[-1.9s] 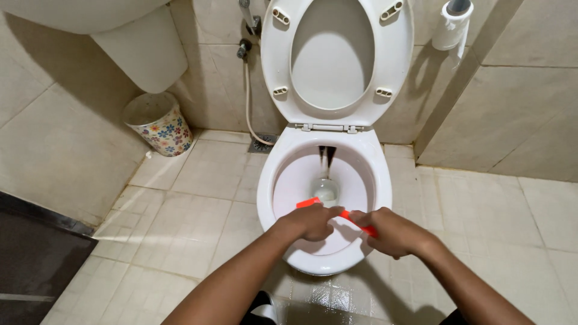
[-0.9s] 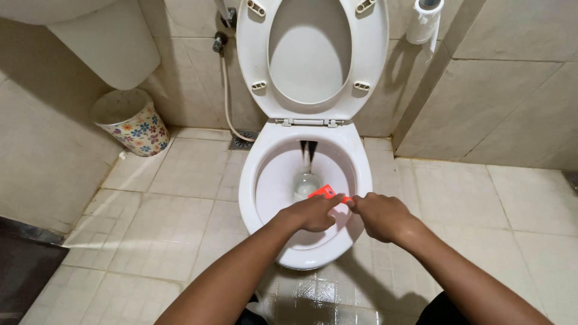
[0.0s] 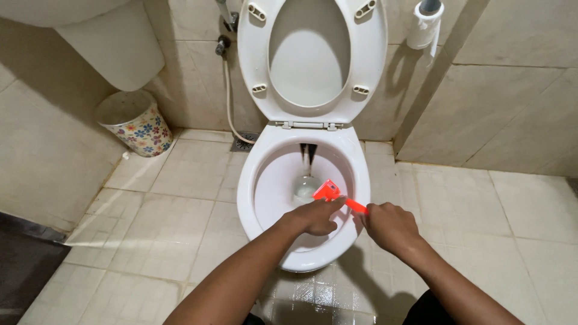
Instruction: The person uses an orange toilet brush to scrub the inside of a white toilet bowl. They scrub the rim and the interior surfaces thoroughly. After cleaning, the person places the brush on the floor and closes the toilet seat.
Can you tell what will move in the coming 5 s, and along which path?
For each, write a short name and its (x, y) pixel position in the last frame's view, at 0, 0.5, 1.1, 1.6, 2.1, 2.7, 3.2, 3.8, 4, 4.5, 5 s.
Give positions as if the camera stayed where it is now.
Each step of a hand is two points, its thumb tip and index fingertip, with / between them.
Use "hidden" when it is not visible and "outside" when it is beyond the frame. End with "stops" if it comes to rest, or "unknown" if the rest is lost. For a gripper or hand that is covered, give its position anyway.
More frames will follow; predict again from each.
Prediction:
orange toilet brush: (349, 202) (352, 187) (341, 175) (341, 173) (346, 185) (351, 188) (357, 191) (351, 191) (347, 192) (336, 199) (332, 204)
left hand: (332, 226)/(343, 196) (339, 217)/(346, 184) (332, 211)/(340, 178) (328, 208)/(336, 175) (335, 213)/(343, 180) (339, 216)/(350, 183) (346, 214)/(355, 184) (340, 211)/(351, 181) (339, 212)/(345, 183) (327, 216)/(333, 192) (325, 214)/(328, 196)
right hand: (363, 217)/(372, 221) (366, 200)/(369, 202) (356, 185)/(360, 185) (355, 184)/(362, 184) (351, 193)/(358, 193) (352, 191)/(364, 188) (381, 203)/(366, 195) (378, 201)/(362, 200) (367, 202)/(360, 199) (353, 213)/(348, 208) (346, 218)/(340, 208)

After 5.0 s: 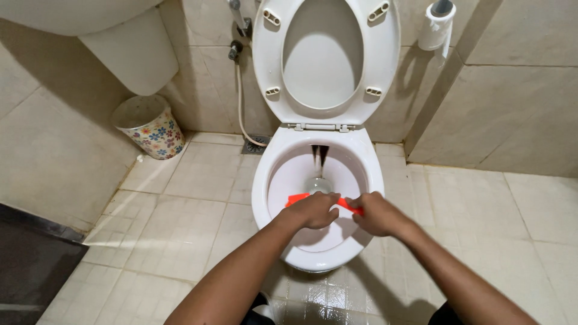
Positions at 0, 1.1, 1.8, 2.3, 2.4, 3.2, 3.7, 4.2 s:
orange toilet brush: (341, 202) (322, 204) (332, 206) (324, 200) (329, 203) (338, 208) (314, 198) (323, 210)
left hand: (335, 212)/(337, 194) (314, 212)/(320, 195) (323, 219)/(331, 198) (317, 210)/(322, 193) (322, 215)/(328, 195) (331, 221)/(336, 199) (308, 215)/(316, 192) (314, 227)/(322, 204)
right hand: (356, 215)/(350, 206) (331, 219)/(326, 212) (346, 224)/(335, 212) (333, 215)/(327, 204) (344, 221)/(334, 209) (352, 224)/(343, 215) (315, 214)/(316, 213) (328, 228)/(327, 225)

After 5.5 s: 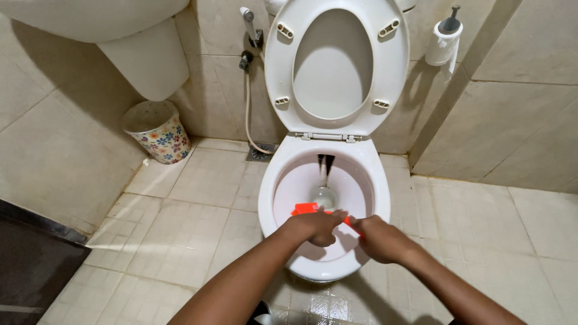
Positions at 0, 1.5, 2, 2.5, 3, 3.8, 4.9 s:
orange toilet brush: (346, 219) (342, 218) (344, 219) (336, 211) (335, 212) (328, 221) (315, 188)
left hand: (327, 238)/(346, 211) (331, 227)/(342, 215) (331, 232)/(343, 215) (322, 228)/(331, 203) (323, 228)/(332, 204) (313, 238)/(326, 212) (307, 210)/(323, 194)
right hand: (365, 237)/(345, 222) (368, 238)/(343, 219) (372, 239)/(348, 224) (360, 233)/(330, 205) (354, 235)/(339, 221) (343, 244)/(335, 233) (317, 219)/(322, 209)

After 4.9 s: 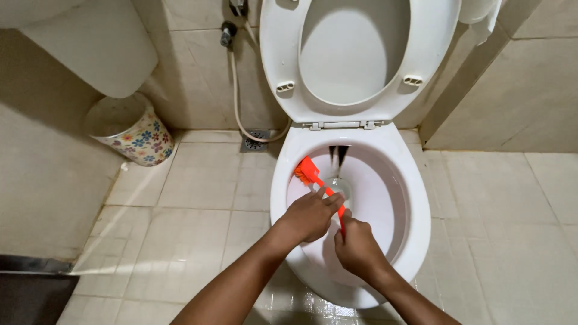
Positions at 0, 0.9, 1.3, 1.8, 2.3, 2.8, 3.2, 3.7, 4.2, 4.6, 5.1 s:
orange toilet brush: (331, 194) (351, 201) (346, 199) (346, 198) (355, 193) (355, 187) (373, 180) (390, 178) (389, 183) (397, 192) (402, 194)
left hand: (325, 220)/(340, 199) (344, 206)/(355, 186) (341, 202)/(350, 185) (338, 201)/(349, 185) (349, 200)/(355, 181) (354, 192)/(354, 171) (366, 185)/(366, 182) (391, 188)/(386, 169) (389, 199)/(382, 176) (395, 204)/(392, 185) (397, 208)/(397, 185)
right hand: (340, 232)/(343, 218) (352, 212)/(351, 213) (347, 210)/(346, 215) (347, 208)/(347, 205) (355, 204)/(356, 204) (368, 196)/(358, 185) (384, 183)/(388, 177) (405, 185)/(418, 180) (403, 193)/(410, 189) (409, 203)/(420, 203) (411, 206)/(427, 207)

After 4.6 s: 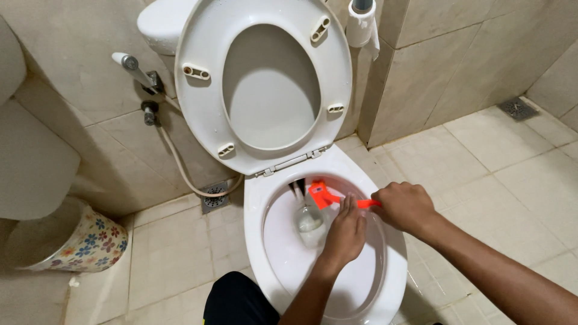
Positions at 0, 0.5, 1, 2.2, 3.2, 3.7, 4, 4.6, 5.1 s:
orange toilet brush: (359, 204) (364, 206) (370, 206) (354, 224) (345, 237) (334, 233) (350, 231) (356, 233) (344, 242)
left hand: (362, 215)/(353, 198) (365, 220)/(357, 198) (372, 221)/(367, 196) (350, 232)/(351, 218) (341, 245)/(341, 228) (328, 242)/(327, 223) (344, 246)/(346, 224) (351, 249)/(350, 226) (340, 251)/(338, 234)
right hand: (373, 211)/(382, 207) (375, 214)/(389, 209) (394, 214)/(379, 199) (367, 234)/(375, 234) (355, 246)/(360, 244) (342, 243)/(352, 246) (367, 238)/(371, 231) (374, 244)/(377, 241) (355, 254)/(361, 258)

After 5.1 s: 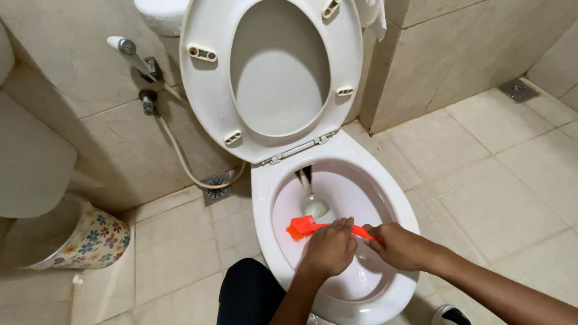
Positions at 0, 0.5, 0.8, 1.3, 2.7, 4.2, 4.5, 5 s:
orange toilet brush: (355, 230) (355, 232) (354, 231) (349, 234) (341, 227) (341, 224) (340, 222) (345, 228)
left hand: (351, 239)/(349, 222) (356, 242)/(347, 223) (353, 243)/(345, 223) (351, 246)/(340, 226) (338, 235)/(334, 220) (336, 238)/(333, 215) (335, 236)/(332, 213) (343, 246)/(337, 223)
right hand: (367, 243)/(372, 246) (368, 242)/(375, 246) (368, 242)/(371, 242) (363, 248)/(368, 249) (351, 241)/(352, 237) (351, 237)/(356, 238) (349, 235)/(354, 237) (360, 241)/(361, 238)

